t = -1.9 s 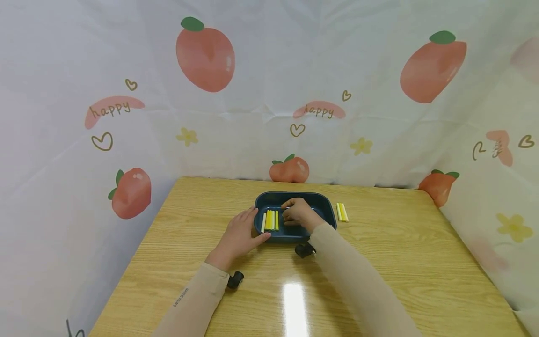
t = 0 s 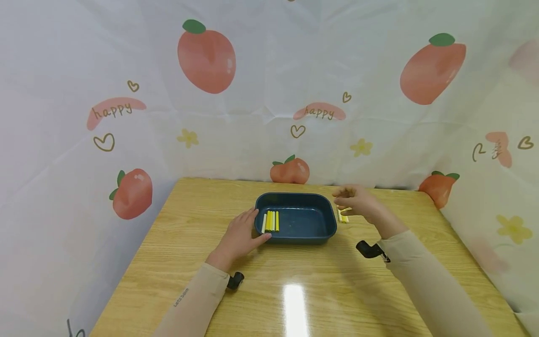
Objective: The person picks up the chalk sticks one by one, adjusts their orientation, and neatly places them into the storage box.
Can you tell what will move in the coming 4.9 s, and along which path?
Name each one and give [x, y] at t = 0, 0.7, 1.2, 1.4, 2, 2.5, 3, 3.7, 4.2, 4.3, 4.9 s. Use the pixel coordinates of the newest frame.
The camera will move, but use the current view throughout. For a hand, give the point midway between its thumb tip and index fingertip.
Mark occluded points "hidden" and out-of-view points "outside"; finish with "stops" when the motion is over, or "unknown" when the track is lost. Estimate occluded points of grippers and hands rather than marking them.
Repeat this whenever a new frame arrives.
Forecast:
white chalk stick: [346, 214] [346, 214] [346, 214] [346, 214] [346, 214] [347, 215] [349, 218] [353, 215] [352, 211] [351, 211] [339, 205]
right hand: [332, 199] [343, 202] [344, 204] [344, 205] [343, 208] [344, 211] [346, 215] [350, 210] [348, 205] [347, 205] [334, 199]

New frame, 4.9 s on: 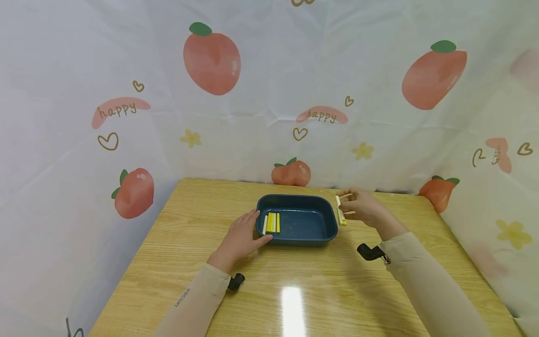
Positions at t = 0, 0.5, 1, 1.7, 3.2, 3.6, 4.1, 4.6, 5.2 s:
white chalk stick: [340, 207] [328, 202] [308, 203] [291, 212] [284, 223] stops
right hand: [336, 202] [324, 196] [304, 197] [288, 205] [283, 217] [283, 214] [285, 213] [291, 211] [303, 207]

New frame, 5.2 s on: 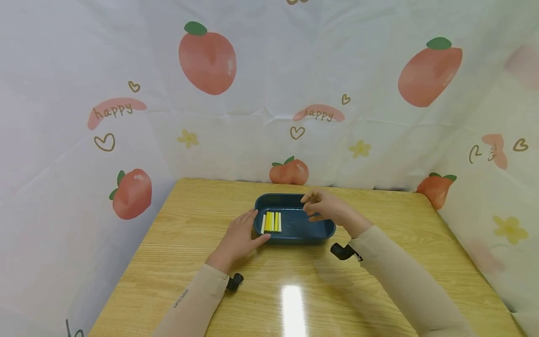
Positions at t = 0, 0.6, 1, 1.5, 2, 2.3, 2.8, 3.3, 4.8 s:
right hand: [301, 206] [321, 203] [332, 203] [337, 203] [340, 202] [340, 204] [339, 207] [339, 211] [344, 209]

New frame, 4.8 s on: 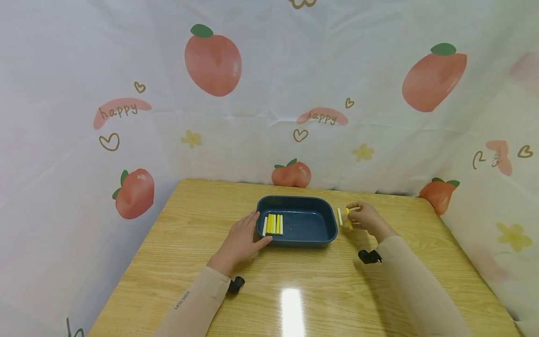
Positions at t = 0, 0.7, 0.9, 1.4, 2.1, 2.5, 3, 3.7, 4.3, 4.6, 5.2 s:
yellow chalk stick: [349, 218] [348, 217] [346, 215] [337, 214] [315, 212] [302, 210] [293, 214] [289, 222] [285, 224] stops
right hand: [346, 212] [344, 209] [341, 207] [333, 206] [311, 205] [299, 204] [289, 208] [286, 218] [284, 217] [287, 213] [291, 210]

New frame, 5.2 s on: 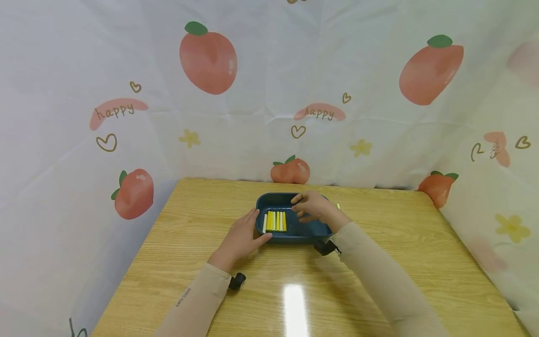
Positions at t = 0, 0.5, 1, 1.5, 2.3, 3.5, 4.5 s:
white chalk stick: [339, 207] [339, 207] [339, 207] [339, 207] [339, 207] [339, 214] [343, 217]
right hand: [290, 207] [302, 203] [319, 201] [329, 199] [337, 202] [336, 210] [338, 212]

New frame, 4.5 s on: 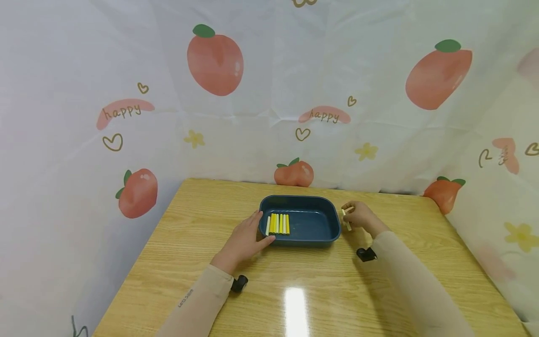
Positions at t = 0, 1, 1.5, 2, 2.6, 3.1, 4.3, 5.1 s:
white chalk stick: [347, 220] [345, 213] [338, 210] [325, 207] [311, 208] [302, 214] [294, 223] [291, 223]
right hand: [342, 215] [340, 209] [333, 204] [319, 200] [307, 201] [297, 209] [290, 219] [294, 216]

